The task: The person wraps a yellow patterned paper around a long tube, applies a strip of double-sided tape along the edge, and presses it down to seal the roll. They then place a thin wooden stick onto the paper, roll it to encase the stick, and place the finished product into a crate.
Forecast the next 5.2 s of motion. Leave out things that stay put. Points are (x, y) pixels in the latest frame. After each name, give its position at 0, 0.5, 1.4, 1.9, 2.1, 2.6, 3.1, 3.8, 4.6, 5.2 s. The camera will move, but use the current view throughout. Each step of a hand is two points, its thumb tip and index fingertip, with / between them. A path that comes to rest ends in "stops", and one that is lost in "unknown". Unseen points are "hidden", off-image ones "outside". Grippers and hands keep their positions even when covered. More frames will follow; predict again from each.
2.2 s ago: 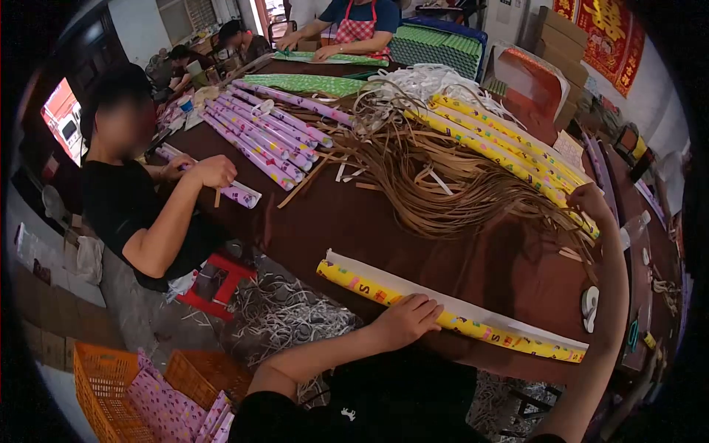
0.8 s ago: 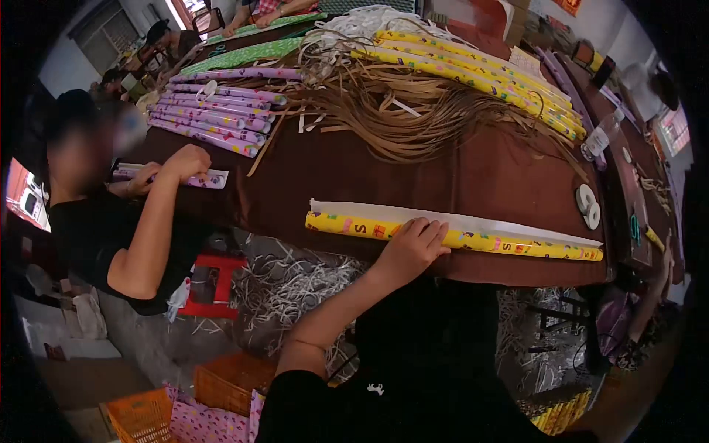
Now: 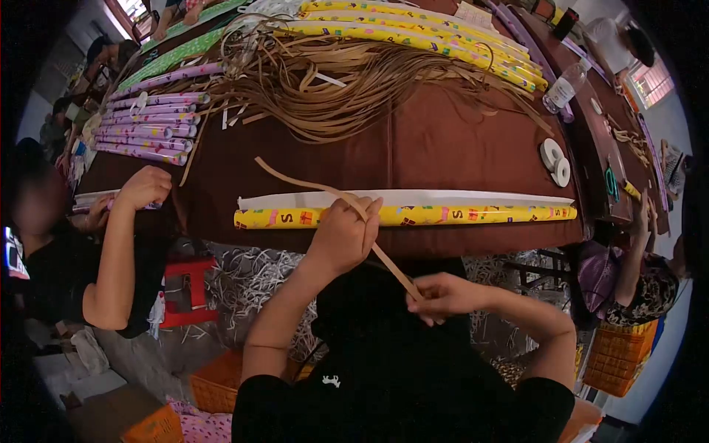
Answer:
yellow patterned wrapping paper roll: (401, 213) (398, 212) (385, 212) (378, 215) (372, 213) (366, 213) (363, 218) (367, 219) (372, 221) (372, 221)
long thin brown strip: (393, 269) (370, 215) (367, 221) (371, 225) (369, 223) (359, 212) (359, 217) (366, 217) stops
left hand: (376, 221)/(378, 199) (375, 222)/(375, 203) (385, 238)/(373, 196) (239, 205)/(234, 196) (238, 219)/(236, 208) (231, 226)/(230, 224) (226, 215)/(225, 210) (230, 209)/(227, 207) stops
right hand: (410, 303)/(413, 310) (372, 194)/(366, 184) (298, 167)/(299, 172) (300, 205)/(304, 208) (304, 210)/(309, 212) (301, 204)/(299, 201) (306, 209)/(295, 205) (305, 201)/(297, 199) stops

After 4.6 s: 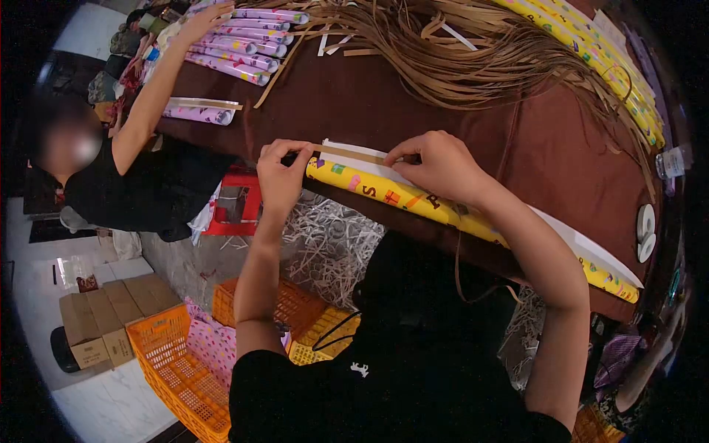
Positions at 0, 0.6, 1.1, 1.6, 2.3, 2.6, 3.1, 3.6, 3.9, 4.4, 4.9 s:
yellow patterned wrapping paper roll: (463, 217) (463, 218) (462, 217) (462, 217) (464, 218) (468, 219) (477, 220) (505, 233) (513, 239) (519, 242) (521, 241)
long thin brown strip: (460, 213) (459, 215) (458, 214) (458, 216) (460, 219) (460, 224) (479, 205) (523, 219) (537, 221) stops
left hand: (308, 149)/(305, 146) (309, 149)/(306, 146) (310, 148)/(307, 147) (350, 176)/(349, 163) (391, 185)/(388, 167) (390, 185)/(388, 169) (391, 184)/(394, 165) (387, 181)/(390, 163) (386, 180)/(387, 163) (382, 179)/(386, 162) (402, 188)/(401, 168)
right hand: (399, 169)/(388, 161) (400, 169)/(389, 162) (402, 170)/(390, 162) (401, 170)/(391, 162) (401, 170)/(404, 154) (400, 179)/(397, 157) (479, 210)/(487, 189) (577, 248)/(592, 237) (574, 240)/(589, 230) stops

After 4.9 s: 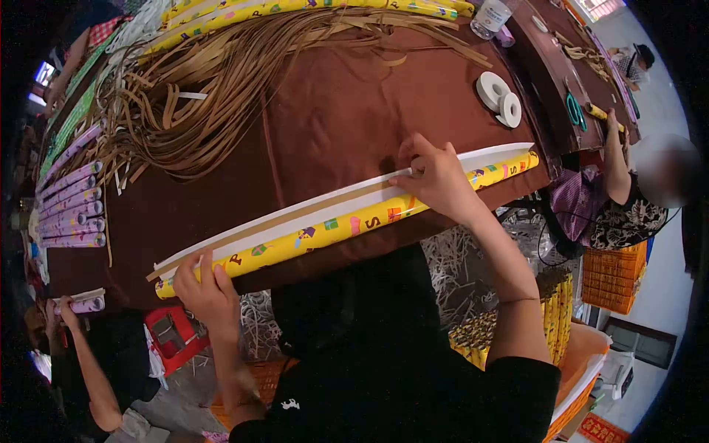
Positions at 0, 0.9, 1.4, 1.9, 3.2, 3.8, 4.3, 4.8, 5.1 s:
yellow patterned wrapping paper roll: (352, 220) (401, 202) (412, 198) (413, 197) (385, 210) (379, 210) (371, 213) (350, 222) (338, 226)
long thin brown strip: (346, 197) (406, 180) (412, 177) (413, 176) (381, 185) (375, 186) (366, 189) (344, 197) (330, 202)
left hand: (213, 266)/(206, 249) (357, 221)/(348, 200) (357, 220)/(349, 198) (359, 221)/(349, 199) (363, 223)/(345, 201) (363, 224)/(346, 202) (365, 223)/(347, 201) (364, 223)/(345, 204) (365, 226)/(346, 208)
right hand: (398, 183)/(407, 156) (472, 171)/(481, 159) (525, 147)/(526, 150) (515, 146)/(522, 150) (452, 170)/(433, 164) (444, 177)/(409, 169) (425, 176)/(398, 173) (405, 180)/(369, 179) (389, 170)/(349, 165)

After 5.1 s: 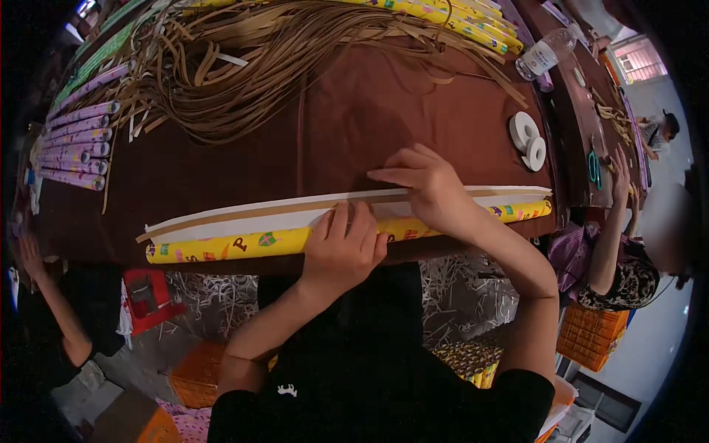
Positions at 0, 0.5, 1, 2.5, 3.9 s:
yellow patterned wrapping paper roll: (352, 228) (347, 229) (345, 228) (388, 224) hidden
long thin brown strip: (350, 203) (344, 203) (339, 203) (387, 198) (410, 198)
right hand: (416, 185)/(380, 171) (395, 187)/(363, 176) (377, 206)/(350, 196) (458, 199)/(431, 170) (501, 204)/(481, 185)

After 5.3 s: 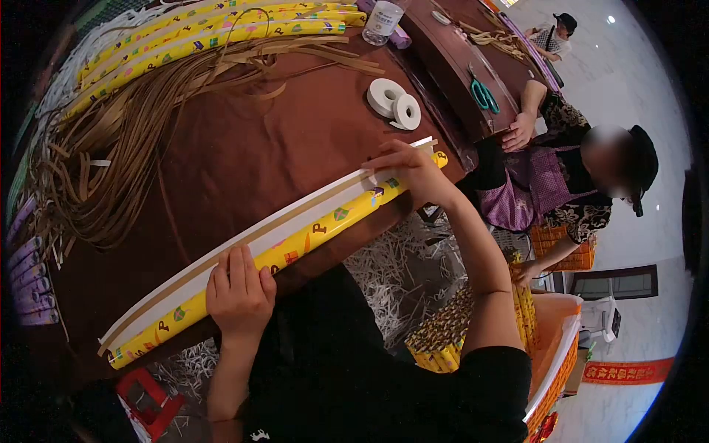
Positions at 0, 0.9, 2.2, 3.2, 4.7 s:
yellow patterned wrapping paper roll: (290, 244) (233, 276) (166, 319) (161, 319) (167, 320)
long thin brown strip: (282, 219) (222, 255) (137, 314) (152, 307) (157, 307)
left hand: (260, 268)/(241, 248) (264, 268)/(241, 249) (176, 339)/(157, 316) stops
right hand: (393, 177)/(365, 161) (401, 159)/(392, 129) (125, 339)/(108, 322) (109, 321)/(109, 326) (98, 327)/(98, 327)

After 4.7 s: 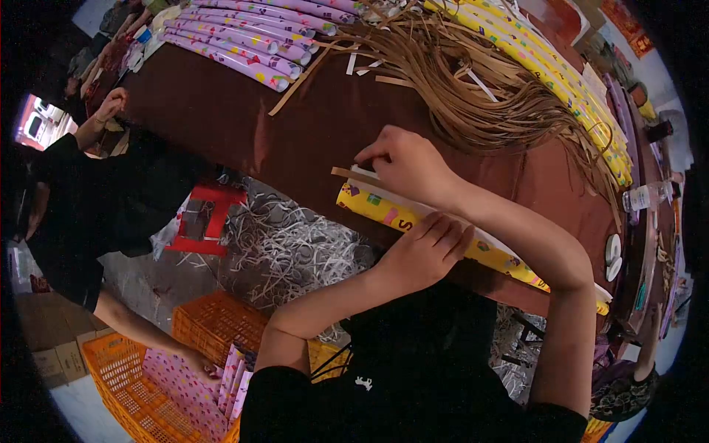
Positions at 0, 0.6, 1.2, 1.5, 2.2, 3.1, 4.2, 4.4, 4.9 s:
yellow patterned wrapping paper roll: (470, 241) (469, 241) (470, 243) (469, 243) (471, 242) (473, 242) (526, 269) (533, 275) (536, 284)
long thin brown strip: (474, 226) (474, 224) (474, 227) (474, 227) (475, 223) (477, 224) (533, 252) (537, 264) hidden
left hand: (449, 257)/(466, 227) (449, 257)/(468, 231) (448, 258)/(466, 229) (450, 258)/(466, 229) (449, 254)/(466, 229) (449, 255)/(469, 229) (442, 252)/(466, 231) (438, 248)/(462, 232) (442, 272)/(452, 272)
right hand: (379, 160)/(364, 157) (363, 167)/(359, 161) (363, 176)/(357, 164) (361, 170)/(355, 161) (355, 162)/(356, 166) (354, 174)/(355, 169) (565, 275)/(565, 267) (567, 288)/(567, 282) (558, 306)/(562, 293)

